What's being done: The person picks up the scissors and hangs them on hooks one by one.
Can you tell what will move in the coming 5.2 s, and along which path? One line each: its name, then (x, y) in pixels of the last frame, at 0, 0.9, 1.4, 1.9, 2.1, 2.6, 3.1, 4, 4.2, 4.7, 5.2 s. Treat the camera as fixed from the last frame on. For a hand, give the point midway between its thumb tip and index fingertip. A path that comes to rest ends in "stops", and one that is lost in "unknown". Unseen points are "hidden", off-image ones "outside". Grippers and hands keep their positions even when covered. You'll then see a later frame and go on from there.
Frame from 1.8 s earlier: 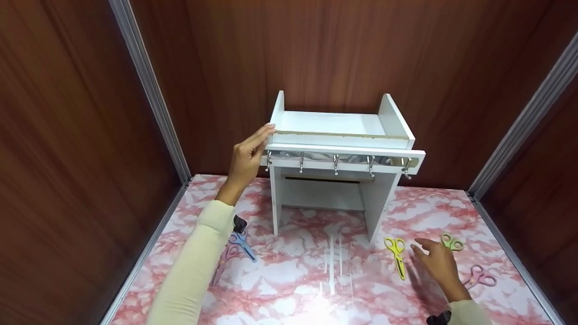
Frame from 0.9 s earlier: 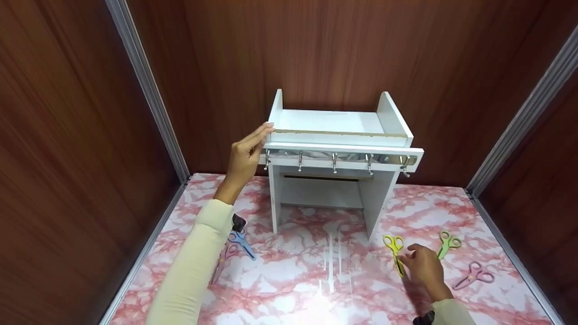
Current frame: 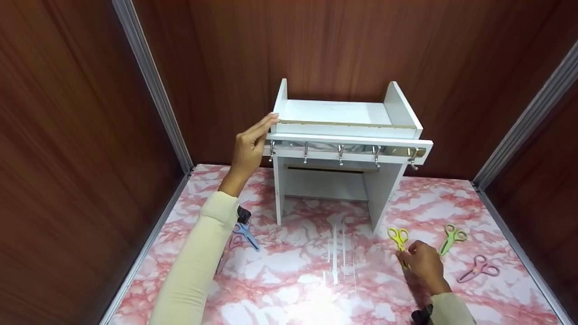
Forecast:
yellow scissors: (400, 244) (399, 243) (399, 243) (399, 243) (397, 242) (399, 243) (403, 236) (405, 231) (406, 231) (406, 229) (409, 226)
left hand: (278, 122) (278, 121) (278, 122) (276, 122) (276, 123) (273, 129) stops
right hand: (408, 250) (409, 252) (410, 251) (411, 254) (412, 254) (414, 254) (417, 250) (419, 246) (419, 245) stops

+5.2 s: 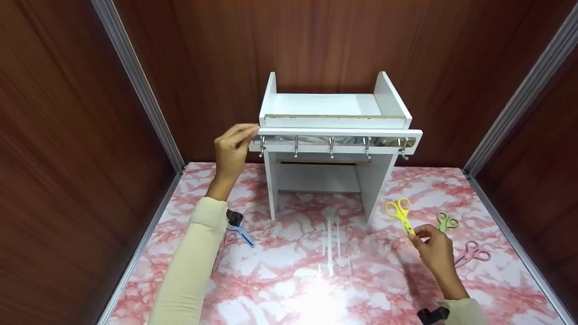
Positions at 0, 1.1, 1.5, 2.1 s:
yellow scissors: (402, 216) (402, 203) (401, 197) (403, 189)
right hand: (415, 231) (417, 220) (415, 213) (416, 207)

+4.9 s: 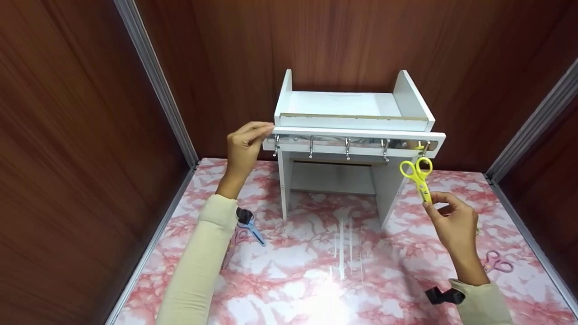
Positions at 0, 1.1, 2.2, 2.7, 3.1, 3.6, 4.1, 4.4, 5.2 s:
right hand: (430, 196) (428, 200) (437, 208) (450, 224) (457, 233) (462, 240) (466, 247) (469, 251) (475, 261)

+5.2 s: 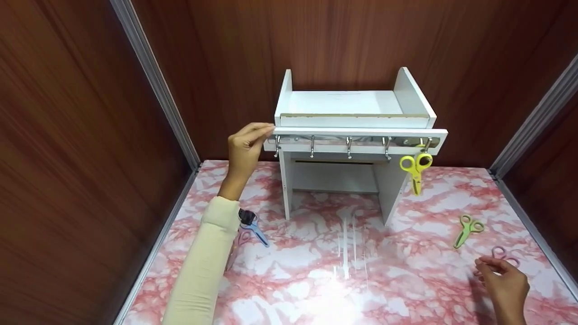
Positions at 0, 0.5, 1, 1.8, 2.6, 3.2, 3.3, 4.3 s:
light pink scissors: (500, 258) (500, 258) (500, 258) (496, 263) (496, 261) (487, 256) (486, 255) (480, 251)
right hand: (480, 257) (484, 264) (488, 267) (487, 268) (484, 270) (485, 272) (486, 273) (491, 272)

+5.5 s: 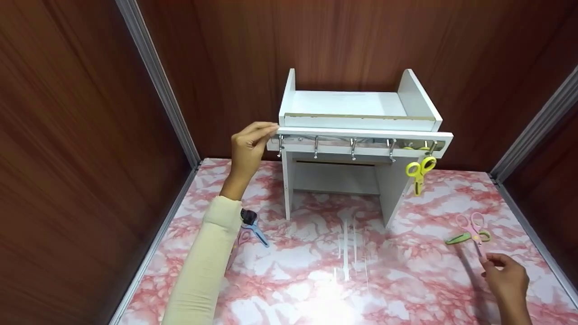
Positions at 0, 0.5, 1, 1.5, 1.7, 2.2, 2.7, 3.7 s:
light pink scissors: (475, 235) (471, 223) (470, 215) (469, 208) (467, 205) (463, 199) (457, 194) (438, 183)
right hand: (489, 254) (485, 244) (485, 238) (483, 231) (481, 228) (478, 223) (474, 218) (457, 207)

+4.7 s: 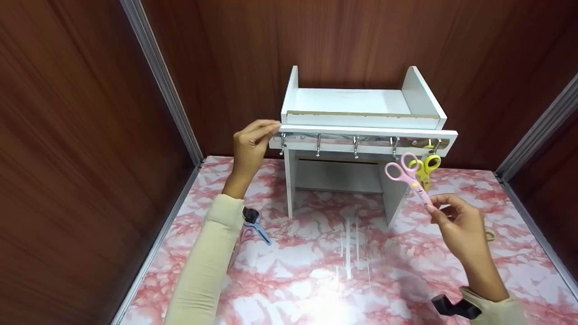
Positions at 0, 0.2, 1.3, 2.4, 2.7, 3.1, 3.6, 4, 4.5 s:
light pink scissors: hidden (408, 180) (399, 180) (394, 176) (393, 176) (386, 172) stops

